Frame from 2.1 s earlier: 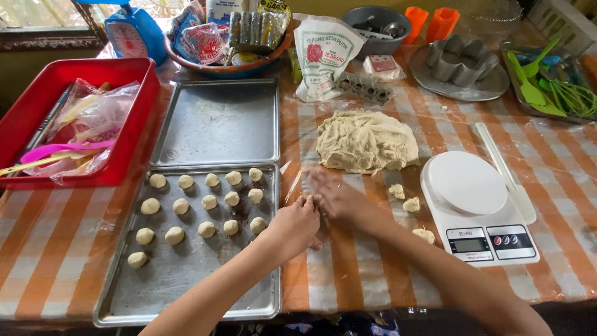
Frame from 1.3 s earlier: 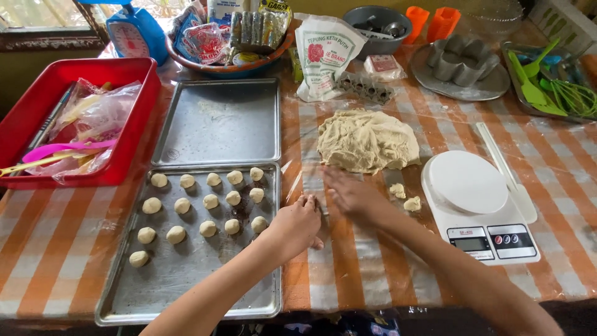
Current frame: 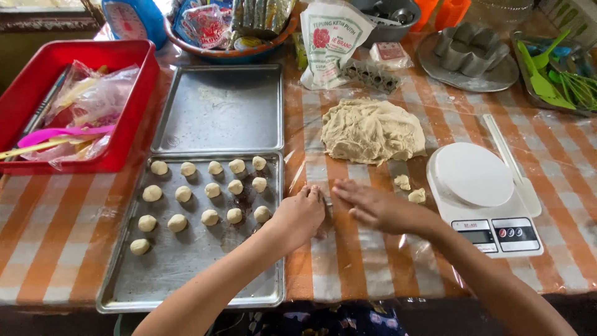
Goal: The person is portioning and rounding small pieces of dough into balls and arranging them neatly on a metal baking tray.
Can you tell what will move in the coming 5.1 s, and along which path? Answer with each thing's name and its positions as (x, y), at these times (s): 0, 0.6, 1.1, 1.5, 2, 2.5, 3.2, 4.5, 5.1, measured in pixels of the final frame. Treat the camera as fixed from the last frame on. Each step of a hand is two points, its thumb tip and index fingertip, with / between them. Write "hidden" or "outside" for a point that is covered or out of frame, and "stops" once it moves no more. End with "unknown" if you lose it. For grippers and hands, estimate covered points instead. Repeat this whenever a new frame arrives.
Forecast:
small dough ball: hidden (351, 186) (349, 192) (348, 196) (343, 196) hidden hidden (347, 195) (167, 251)
left hand: (315, 216)/(316, 196) (333, 202)/(331, 184) (319, 232)/(314, 199) (321, 239)/(315, 200) (322, 233)/(316, 201) (317, 224)/(321, 205) (320, 228)/(315, 203) (345, 204)/(356, 193) (174, 260)/(178, 239)
right hand: (347, 214)/(332, 191) (352, 196)/(345, 177) (355, 206)/(346, 199) (351, 205)/(337, 183) (342, 196)/(334, 181) (346, 183)/(335, 170) (332, 218)/(318, 198) (384, 200)/(368, 173) (386, 198)/(367, 188)

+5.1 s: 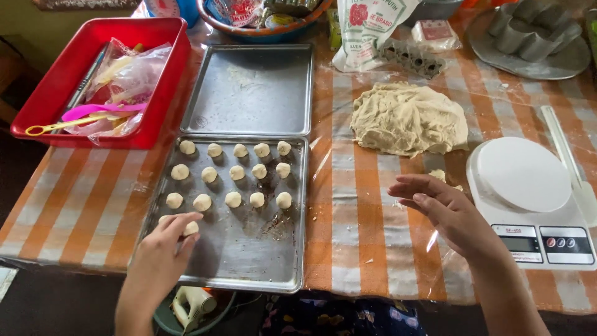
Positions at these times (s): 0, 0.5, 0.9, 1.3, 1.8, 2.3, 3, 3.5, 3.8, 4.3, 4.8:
left hand: (196, 238)/(201, 218) (213, 229)/(205, 214) (325, 243)/(330, 231) (345, 255)/(352, 209) stops
right hand: (417, 195)/(396, 181) (450, 184)/(443, 166) (432, 178)/(430, 179) (382, 186)/(373, 171) (360, 187)/(358, 162) (348, 190)/(338, 164) (368, 192)/(366, 168) (371, 191)/(365, 166) (357, 210)/(347, 187) (364, 200)/(355, 178) (374, 200)/(365, 174)

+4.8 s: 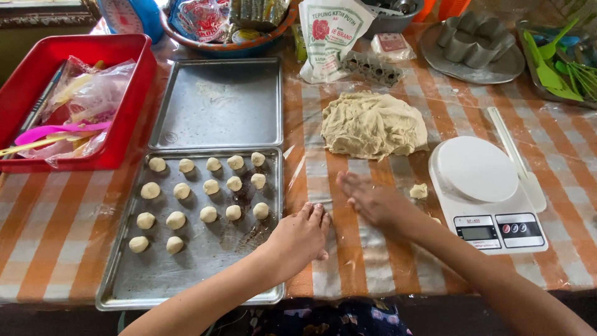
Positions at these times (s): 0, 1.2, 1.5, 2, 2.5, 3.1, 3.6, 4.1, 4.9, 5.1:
small dough ball: hidden hidden hidden hidden hidden hidden (366, 196) (302, 212) (207, 237) (204, 238)
left hand: (326, 257)/(328, 212) (324, 259)/(326, 211) (324, 260)/(327, 212) (324, 259)/(327, 213) (324, 258)/(327, 213) (327, 256)/(328, 214) (347, 233)/(353, 196) (341, 220)/(351, 212) (209, 248)/(211, 231) (201, 244)/(196, 221)
right hand: (349, 202)/(340, 178) (310, 195)/(299, 175) (334, 181)/(327, 161) (323, 178)/(318, 160) (323, 177)/(318, 159) (356, 216)/(346, 197) (373, 190)/(359, 177) (377, 201)/(359, 174) (435, 214)/(416, 203) (438, 213)/(428, 194)

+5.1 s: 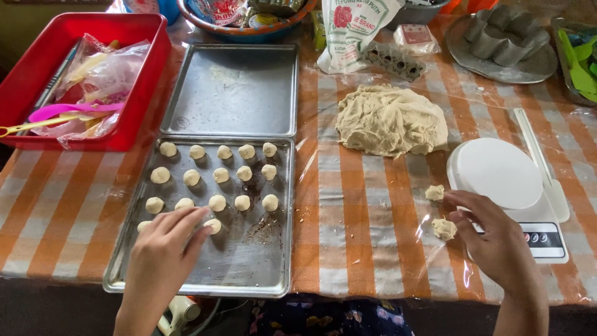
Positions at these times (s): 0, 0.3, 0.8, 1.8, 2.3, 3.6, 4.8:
small dough piece: (444, 229) (432, 220) (412, 205) (392, 198) (383, 194) hidden hidden
left hand: (210, 232)/(206, 209) (305, 255)/(308, 241) (325, 238)/(340, 214) (300, 233)/(329, 231) (224, 187)/(226, 175) (229, 149)/(237, 137) (166, 185)/(170, 173)
right hand: (456, 216)/(446, 196) (436, 239)/(423, 220) (414, 209)/(399, 193) (357, 213)/(339, 194) (371, 199)/(369, 188) (368, 210)/(363, 207) (369, 210)/(364, 206)

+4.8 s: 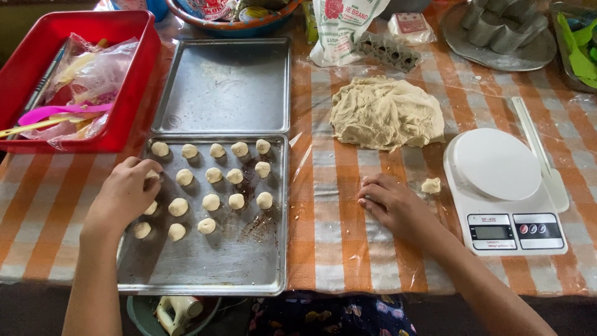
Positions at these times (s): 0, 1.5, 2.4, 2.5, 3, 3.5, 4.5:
left hand: (157, 184)/(161, 172) (187, 183)/(192, 172) (209, 183)/(218, 167) (215, 184)/(221, 171) (210, 182)/(213, 171) (238, 183)/(242, 175) (287, 202)/(298, 195)
right hand: (361, 204)/(357, 200) (362, 204)/(358, 201) (362, 205)/(357, 201) (362, 205)/(357, 201) (361, 205)/(357, 200) (361, 205)/(356, 200) (352, 194)/(344, 176)

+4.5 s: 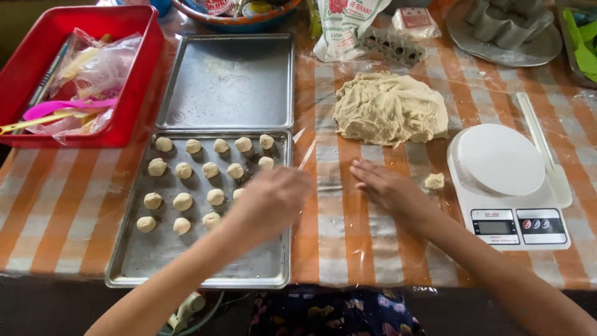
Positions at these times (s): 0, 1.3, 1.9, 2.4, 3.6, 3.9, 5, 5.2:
left hand: (293, 197)/(304, 190) (320, 229)/(331, 212) (160, 202)/(162, 195) (157, 196)/(161, 193) (225, 202)/(228, 186) (219, 198)/(220, 194) (269, 207)/(272, 192) (299, 223)/(308, 202)
right hand: (358, 190)/(350, 171) (329, 171)/(322, 150) (343, 179)/(334, 163) (354, 176)/(347, 160) (353, 183)/(345, 166) (366, 186)/(354, 169) (359, 177)/(352, 162) (330, 195)/(319, 173)

